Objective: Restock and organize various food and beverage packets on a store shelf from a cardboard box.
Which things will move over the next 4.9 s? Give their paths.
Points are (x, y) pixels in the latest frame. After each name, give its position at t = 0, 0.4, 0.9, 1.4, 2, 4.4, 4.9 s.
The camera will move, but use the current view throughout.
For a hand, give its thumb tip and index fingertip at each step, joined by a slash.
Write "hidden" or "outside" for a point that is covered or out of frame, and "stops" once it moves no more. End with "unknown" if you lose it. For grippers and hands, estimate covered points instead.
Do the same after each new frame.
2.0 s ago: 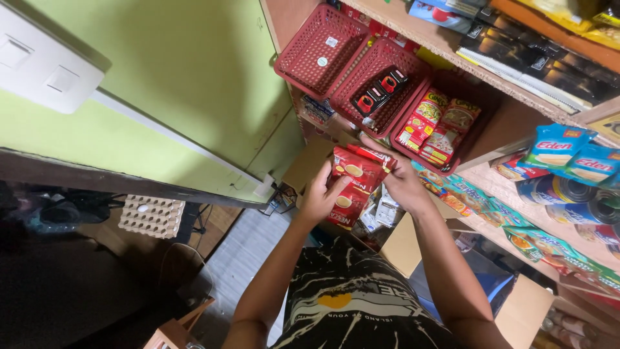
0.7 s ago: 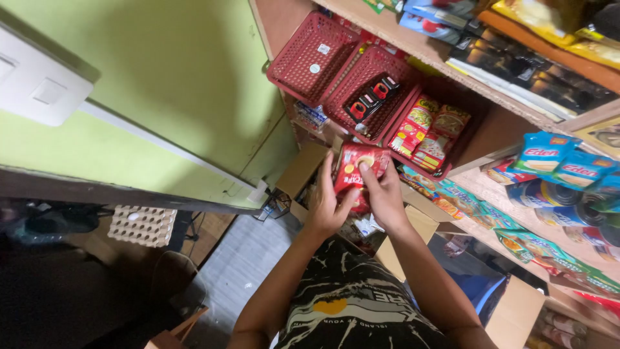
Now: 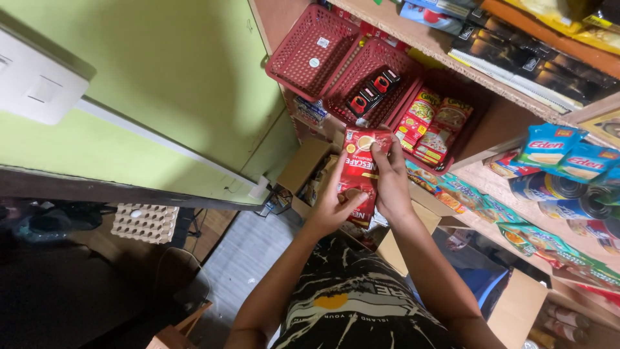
red Nescafe sachet strip: (361, 173) (322, 158) (330, 172) (336, 180) (351, 175) outside hidden
left hand: (363, 193)/(345, 151) (339, 176)/(306, 141) (320, 173)/(291, 157) (346, 200)/(329, 163) (356, 188)/(347, 167) unknown
right hand: (378, 146)/(379, 131) (350, 189)/(353, 157) (345, 191)/(350, 157) (352, 196)/(335, 155) (362, 152)/(367, 131) (382, 163)/(363, 158) (369, 174)/(358, 169)

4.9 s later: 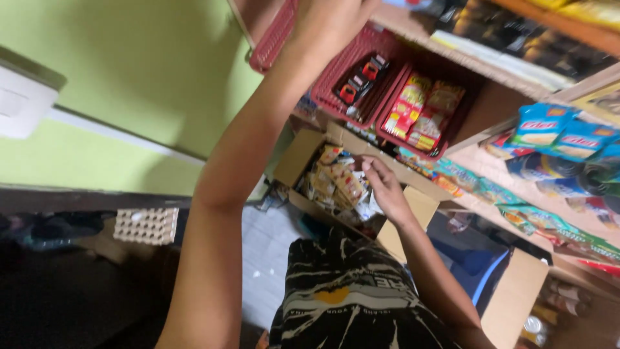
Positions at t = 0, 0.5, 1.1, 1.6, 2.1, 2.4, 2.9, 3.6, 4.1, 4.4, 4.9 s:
yellow Nescafe sachet strip: (346, 181) (346, 181) (346, 181) (346, 181) (346, 181) (345, 174) (337, 173) (312, 159) (326, 164) (330, 164) (320, 174)
right hand: (366, 165)/(354, 161) (374, 169)/(367, 165) (369, 176)/(365, 170) (368, 180)/(366, 172) (366, 186)/(363, 176) (364, 185)/(362, 176) (352, 191)/(354, 170) (356, 183)/(353, 183) (358, 173)/(353, 166) (355, 172)/(367, 161) (354, 162)/(354, 159)

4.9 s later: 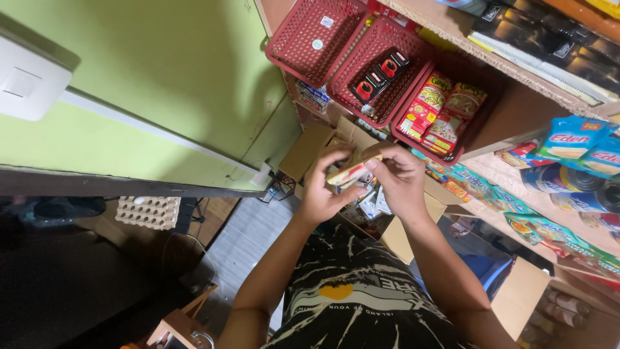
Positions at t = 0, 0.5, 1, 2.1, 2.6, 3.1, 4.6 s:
yellow Nescafe sachet strip: (353, 172) (302, 150) (250, 140) (344, 177) (347, 181) (357, 181) (323, 169)
left hand: (363, 183)/(349, 154) (312, 152)/(307, 138) (239, 125)/(239, 113) (335, 164)/(340, 152) (344, 174)/(340, 153) (351, 185)/(350, 169) (323, 159)/(311, 142)
right hand: (370, 161)/(370, 157) (351, 174)/(349, 137) (347, 195)/(347, 179) (369, 158)/(370, 151) (374, 161)/(367, 142) (367, 166)/(364, 141) (351, 176)/(341, 162)

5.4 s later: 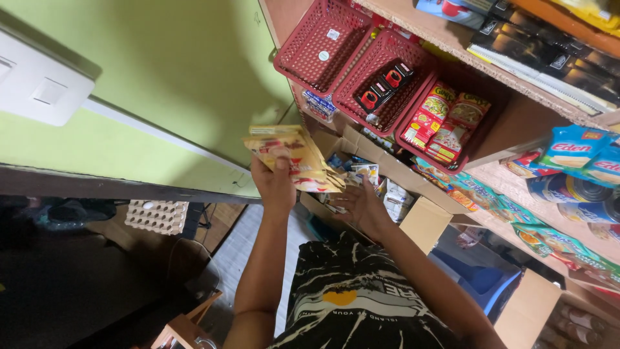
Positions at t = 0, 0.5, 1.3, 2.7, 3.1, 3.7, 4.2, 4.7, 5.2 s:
yellow Nescafe sachet strip: (291, 160) (324, 185) (353, 176) (324, 149) (329, 158) (355, 175) (352, 163) (364, 146) (355, 158)
left hand: (282, 156)/(275, 142) (310, 183)/(309, 167) (344, 176)/(334, 148) (308, 158)/(293, 138) (312, 166)/(299, 150) (359, 193)/(347, 165) (347, 171)/(332, 147) (363, 168)/(342, 137) (365, 179)/(344, 134)
right hand: (367, 175)/(340, 188) (374, 157)/(361, 151) (356, 175)/(360, 160) (347, 205)/(370, 158) (347, 190)/(361, 162) (356, 183)/(362, 146) (365, 165)/(368, 145) (375, 156)/(383, 132) (369, 163)/(372, 137)

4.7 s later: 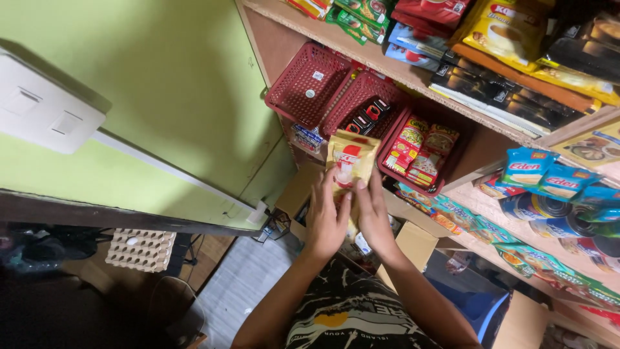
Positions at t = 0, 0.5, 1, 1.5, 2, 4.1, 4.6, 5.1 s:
yellow Nescafe sachet strip: (351, 173) (343, 183) (354, 162) (369, 159) (339, 176) hidden outside hidden
left hand: (351, 193)/(331, 165) (353, 203)/(333, 161) (356, 178)/(336, 131) (369, 178)/(361, 132) (345, 192)/(324, 150) unknown
right hand: (362, 181)/(368, 159) (356, 188)/(358, 164) (376, 189)/(376, 168) (387, 178)/(401, 145) (359, 181)/(358, 152) (372, 180)/(362, 160) (372, 182)/(361, 168) (368, 186)/(357, 175)

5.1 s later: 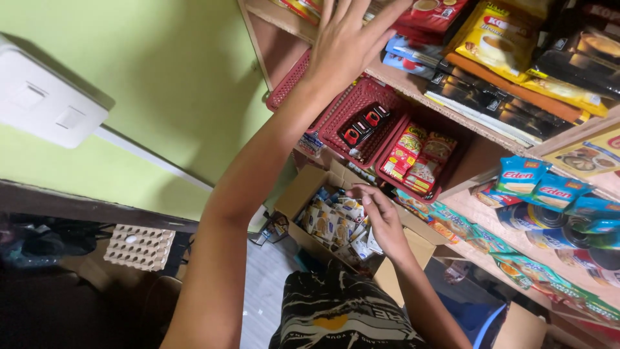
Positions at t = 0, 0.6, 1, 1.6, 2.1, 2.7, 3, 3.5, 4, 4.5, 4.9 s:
white and gold coffee sachet strip: (331, 224) (331, 224) (331, 224) (331, 224) (329, 219) (329, 218) (324, 216) (330, 212) (330, 217) (317, 226) (322, 223)
left hand: (393, 29)/outside (375, 160)/(364, 151) (328, 195)/(326, 194) (328, 218)/(327, 203) (330, 211)/(328, 206) (337, 220)/(337, 213) (341, 221)/(341, 212) (342, 205)/(339, 203) (340, 205)/(343, 202) (326, 204)/(333, 200) (321, 215)/(324, 207)
right hand: (364, 198)/(355, 187) (369, 203)/(362, 200) (371, 208)/(364, 219) (356, 222)/(357, 213) (358, 224)/(358, 216) (363, 220)/(362, 213) (366, 219)/(366, 212) (361, 224)/(361, 214) (336, 248)/(348, 200) (330, 242)/(337, 196) (362, 218)/(355, 203)

